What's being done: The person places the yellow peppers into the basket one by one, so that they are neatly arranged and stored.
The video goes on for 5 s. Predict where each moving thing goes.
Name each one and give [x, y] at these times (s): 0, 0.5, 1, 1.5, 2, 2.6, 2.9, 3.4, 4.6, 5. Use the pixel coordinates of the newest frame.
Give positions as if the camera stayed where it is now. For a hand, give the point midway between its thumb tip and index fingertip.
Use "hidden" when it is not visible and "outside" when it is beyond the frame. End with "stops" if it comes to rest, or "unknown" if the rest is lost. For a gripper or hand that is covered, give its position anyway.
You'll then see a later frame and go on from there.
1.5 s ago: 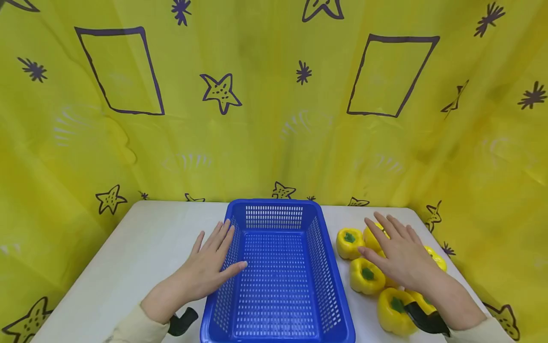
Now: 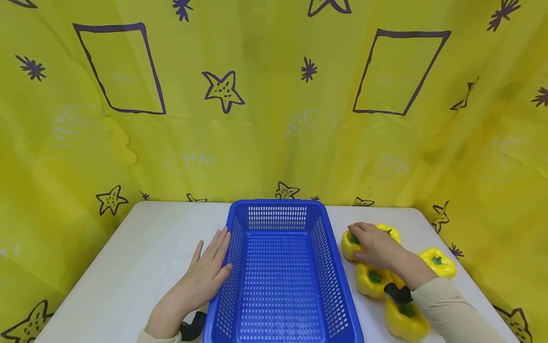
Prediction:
yellow bell pepper: [354, 245] [354, 246] [353, 247] [353, 247] [354, 238] [346, 221] [334, 217] [313, 216] [281, 226] [272, 228]
right hand: [355, 243] [353, 244] [352, 249] [352, 248] [354, 239] [346, 222] [334, 218] [312, 217] [280, 226] [271, 230]

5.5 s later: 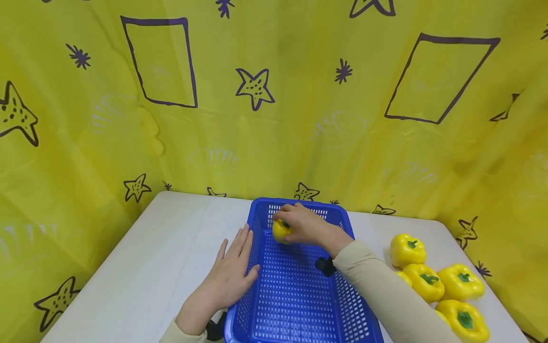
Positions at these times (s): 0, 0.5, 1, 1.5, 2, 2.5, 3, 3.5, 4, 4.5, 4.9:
right hand: [282, 230] [277, 230] [277, 230] [279, 226] [292, 220] [305, 227] [326, 230] [348, 233] [385, 238] [401, 243] [403, 245]

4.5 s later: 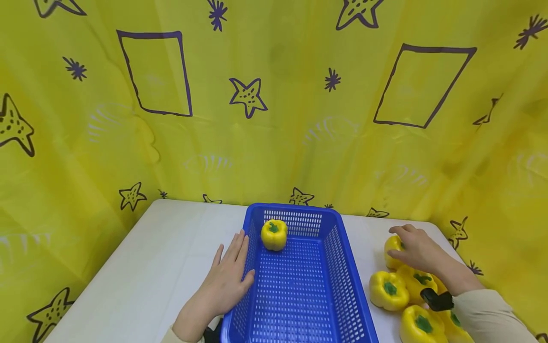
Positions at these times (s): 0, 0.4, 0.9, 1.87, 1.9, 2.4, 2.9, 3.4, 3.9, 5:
yellow bell pepper: [398, 252] [397, 251] [396, 251] [391, 247] [391, 247] [386, 239] [379, 229] [369, 221] [355, 217] [330, 222]
right hand: [394, 244] [395, 246] [396, 246] [389, 245] [388, 245] [383, 237] [377, 228] [367, 221] [354, 218] [328, 222]

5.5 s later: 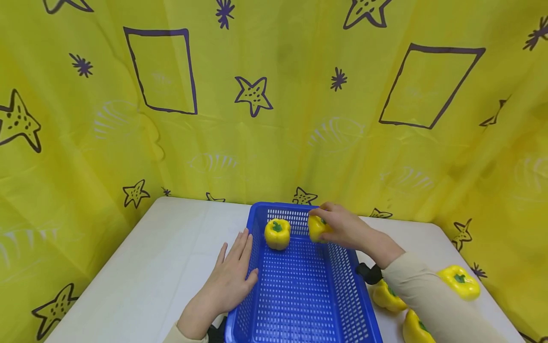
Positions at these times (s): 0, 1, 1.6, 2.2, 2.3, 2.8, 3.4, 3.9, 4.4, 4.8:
yellow bell pepper: [321, 228] [311, 235] stops
right hand: [319, 227] [308, 231] [308, 232] [316, 230] [318, 229] [328, 228] [340, 229] [353, 235] [368, 245] [373, 257]

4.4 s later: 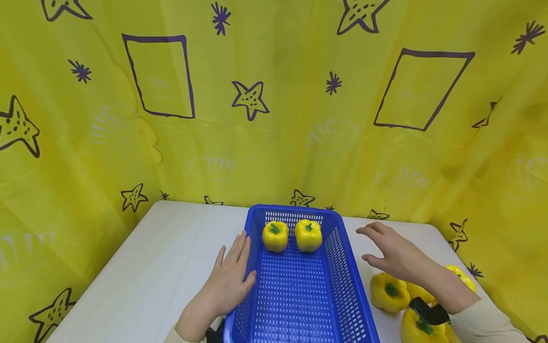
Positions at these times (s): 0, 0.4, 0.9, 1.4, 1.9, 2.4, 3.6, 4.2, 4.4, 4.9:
yellow bell pepper: [390, 293] [390, 293] [390, 293] [390, 293] [388, 293] [387, 294] [379, 285] [380, 286] [380, 281] [379, 274]
right hand: [364, 246] [369, 258] [374, 271] [375, 289] [381, 295] [382, 294] [372, 281] [376, 287] [376, 283] [376, 277]

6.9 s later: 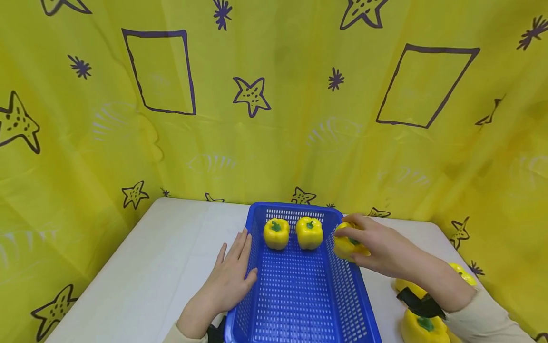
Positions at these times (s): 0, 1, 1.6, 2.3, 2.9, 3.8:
yellow bell pepper: [350, 242] [317, 250] [300, 255] [286, 256] [276, 256] [273, 258]
right hand: [347, 248] [313, 256] [296, 260] [281, 261] [272, 263] [267, 264]

